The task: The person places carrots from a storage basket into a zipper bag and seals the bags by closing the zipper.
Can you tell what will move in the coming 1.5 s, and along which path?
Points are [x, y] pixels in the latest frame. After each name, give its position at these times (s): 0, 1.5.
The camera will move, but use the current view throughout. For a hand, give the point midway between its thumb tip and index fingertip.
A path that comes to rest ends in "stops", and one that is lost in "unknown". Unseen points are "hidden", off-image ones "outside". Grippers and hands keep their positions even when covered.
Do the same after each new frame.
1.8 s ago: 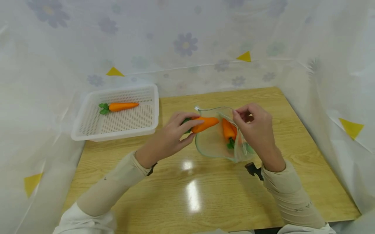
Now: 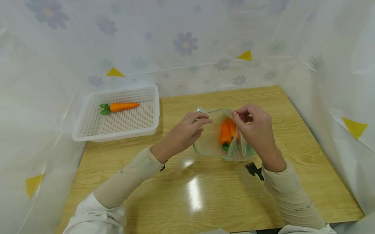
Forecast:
clear zipper bag with green print: [226, 136] [230, 129]
left hand: [208, 127] [132, 109]
right hand: [236, 115] [250, 104]

